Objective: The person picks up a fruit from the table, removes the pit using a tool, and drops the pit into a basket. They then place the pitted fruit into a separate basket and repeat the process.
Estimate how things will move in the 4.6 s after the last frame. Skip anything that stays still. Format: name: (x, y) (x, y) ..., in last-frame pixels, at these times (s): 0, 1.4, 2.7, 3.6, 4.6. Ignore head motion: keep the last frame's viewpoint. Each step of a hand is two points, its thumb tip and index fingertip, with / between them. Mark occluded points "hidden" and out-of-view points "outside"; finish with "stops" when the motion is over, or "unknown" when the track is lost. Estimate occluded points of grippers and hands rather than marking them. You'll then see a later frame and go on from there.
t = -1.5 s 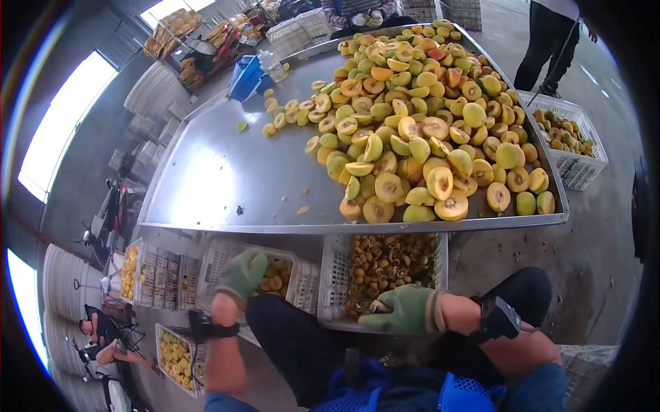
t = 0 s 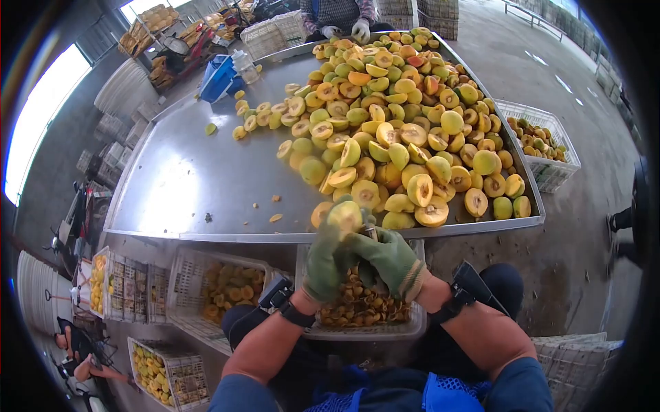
wooden-handled metal pitting tool: (369, 231) (352, 252) (359, 267) (366, 286) (357, 241)
yellow-green peach half: (345, 217) (346, 240) (351, 252) hidden hidden
yellow peach half: (323, 214) (323, 214) (323, 214) (323, 214) (336, 240)
left hand: (330, 224)/(354, 206) (333, 223)/(347, 219) (339, 233)/(354, 235) (277, 232)/(262, 217) (315, 222)/(335, 212)
right hand: (352, 240)/(350, 250) (345, 269)/(350, 259) (353, 292)/(354, 303) (348, 302)/(370, 302) (352, 250)/(363, 247)

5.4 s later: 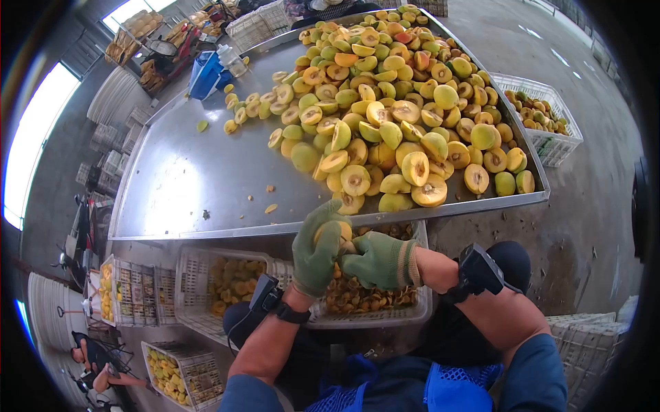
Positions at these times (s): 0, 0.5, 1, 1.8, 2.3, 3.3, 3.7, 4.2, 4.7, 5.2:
wooden-handled metal pitting tool: (349, 247) (350, 254) (353, 262) (356, 302) (390, 219) (351, 239) (349, 239) (358, 248) hidden hidden
yellow peach half: (334, 235) (337, 241) (344, 244) (258, 277) hidden hidden hidden hidden hidden hidden
yellow peach half: (355, 180) (355, 180) (355, 180) (355, 180) (353, 175) (327, 220) (335, 229) (349, 237) (345, 234) (340, 239)
left hand: (333, 228)/(334, 206) (339, 238)/(346, 210) (347, 239)/(352, 214) (239, 263)/(252, 244) (369, 179)/(344, 177) (306, 212)/(331, 208) (314, 217)/(334, 212) (341, 225)/(348, 222) (339, 226)/(343, 221) (334, 228)/(337, 225)
right hand: (345, 266)/(348, 273) (347, 271)/(354, 273) (353, 283)/(358, 298) (348, 319)/(366, 330) (383, 231)/(384, 233) (344, 247)/(354, 241) (346, 254)/(354, 244) (360, 261)/(370, 248) (358, 262)/(364, 248) (354, 261)/(358, 248)

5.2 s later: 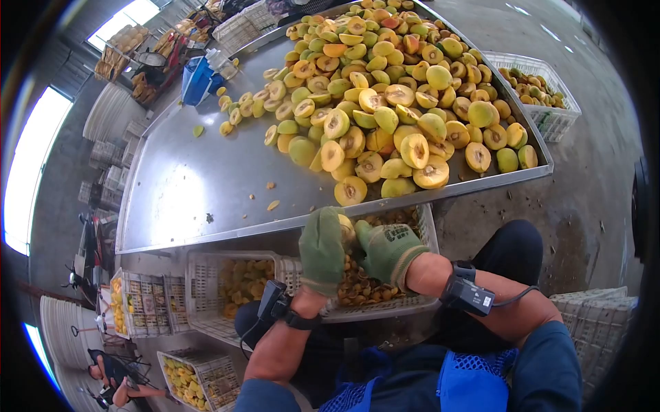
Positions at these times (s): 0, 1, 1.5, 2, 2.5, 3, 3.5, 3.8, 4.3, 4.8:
wooden-handled metal pitting tool: hidden (359, 248) (372, 274) (390, 197) (364, 212) (351, 227) (352, 233) (352, 238) (354, 242) (356, 246)
yellow peach half: (344, 229) (350, 234) (264, 266) hidden hidden hidden hidden hidden hidden hidden
yellow peach half: (351, 191) (351, 191) (351, 191) (354, 189) (337, 204) (341, 220) (342, 219) (340, 222) (345, 227) (348, 231)
left hand: (336, 218)/(339, 214) (326, 226)/(339, 212) (259, 250)/(258, 247) (364, 182)/(344, 183) (331, 199)/(340, 188) (326, 203)/(338, 195) (320, 207)/(333, 195) (316, 211)/(328, 197) (321, 214)/(339, 202) (325, 220)/(341, 200)
right hand: (360, 250)/(363, 237) (356, 272)/(366, 285) (363, 294)/(379, 292) (381, 211)/(381, 219) (353, 226)/(351, 229) (349, 241)/(356, 231) (343, 247)/(346, 256) (339, 250)/(351, 266) (342, 251)/(360, 272) (347, 254)/(368, 280)

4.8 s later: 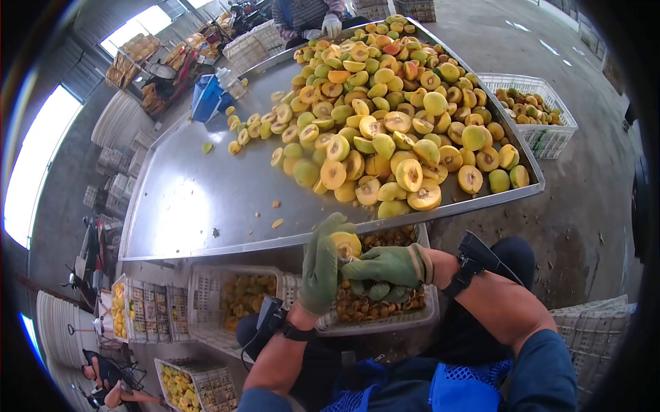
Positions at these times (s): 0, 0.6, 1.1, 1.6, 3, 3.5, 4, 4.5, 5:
wooden-handled metal pitting tool: (352, 261) (345, 274) (357, 297) (381, 210) (343, 254) (339, 257) (348, 268) (363, 282) (369, 221)
yellow peach half: (344, 247) (343, 253) (259, 278) hidden hidden hidden hidden hidden hidden
yellow peach half: (333, 174) (333, 174) (333, 174) (337, 168) (334, 237) (331, 242) (321, 258) hidden hidden
left hand: (324, 237)/(339, 220) (313, 243)/(343, 226) (265, 274)/(253, 256) (348, 170)/(333, 152) (312, 227)/(323, 216) (309, 237)/(322, 220) (290, 239)/(320, 227) (249, 248)/(244, 244) (323, 195)/(317, 183)
right hand: (343, 267)/(361, 291) (351, 266)/(372, 293) (357, 313)/(365, 306) (374, 225)/(385, 226) (337, 267)/(344, 262) (336, 273)/(346, 291) (356, 279)/(367, 303) (363, 291)/(378, 288) (364, 234)/(373, 235)

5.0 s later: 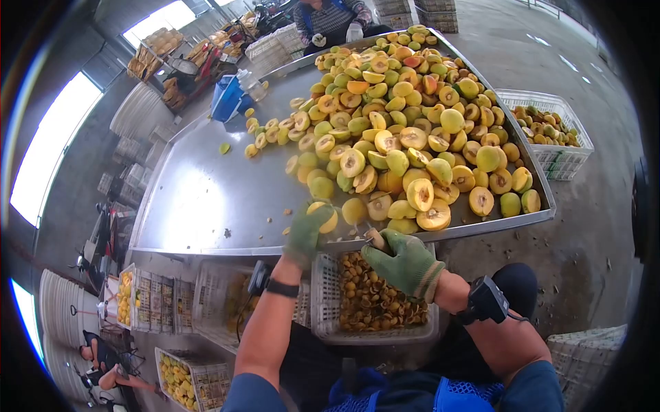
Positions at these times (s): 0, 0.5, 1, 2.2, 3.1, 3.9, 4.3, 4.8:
wooden-handled metal pitting tool: (375, 239) (347, 256) (340, 263) (367, 311) (358, 252) (350, 266) (351, 272) (345, 272)
yellow peach half: (323, 217) (338, 249) (335, 249) (264, 295) hidden hidden hidden hidden
yellow-green peach half: (322, 187) (322, 187) (322, 187) (322, 187) (297, 218) (332, 256) stops
left hand: (333, 208)/(329, 196) (328, 233)/(343, 229) (316, 238)/(334, 231) (254, 275)/(265, 276) (290, 211)/(308, 200) (329, 243)/(345, 229) (331, 249)/(344, 232) (329, 250)/(339, 235)
right hand: (369, 252)/(378, 253) (346, 269)/(353, 261) (337, 275)/(347, 298) (371, 327)/(369, 315) (352, 268)/(357, 261) (343, 278)/(351, 275) (342, 287)/(349, 293) (344, 279)/(351, 305)

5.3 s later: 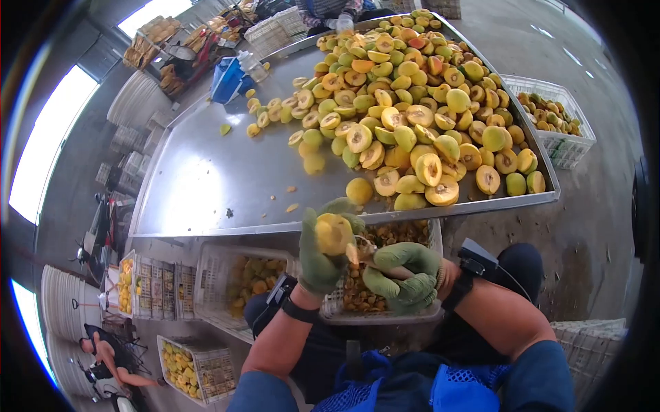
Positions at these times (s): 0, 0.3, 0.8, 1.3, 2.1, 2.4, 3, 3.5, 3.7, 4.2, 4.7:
wooden-handled metal pitting tool: (379, 265) (372, 266) (387, 260) (384, 221) (364, 236) (367, 239) (365, 245) (366, 250) (367, 250) (356, 256) (361, 281)
yellow-green peach half: (333, 234) (308, 244) hidden hidden hidden hidden hidden hidden hidden hidden hidden
yellow peach half: (359, 191) (359, 191) (359, 191) (340, 204) (351, 228) (355, 232) (358, 233) (355, 234) (355, 235) (347, 240) (333, 257)
left hand: (304, 211)/(347, 207) (282, 224)/(319, 220) (310, 214)/(294, 199) (349, 214)/(350, 191) (339, 213)/(353, 206) (341, 215)/(356, 211) (340, 216)/(351, 212) (337, 222)/(349, 212) (338, 227)/(349, 211) (319, 233)/(340, 212) (326, 261)/(331, 226)
right hand: (379, 255)/(383, 284) (371, 279)/(381, 279) (393, 273)/(393, 265) (377, 237)/(378, 235) (362, 249)/(366, 237) (366, 253)/(372, 245) (363, 258)/(367, 256) (357, 267)/(364, 280) (363, 268)/(363, 288) (367, 265)/(371, 285) (369, 301)/(380, 318)

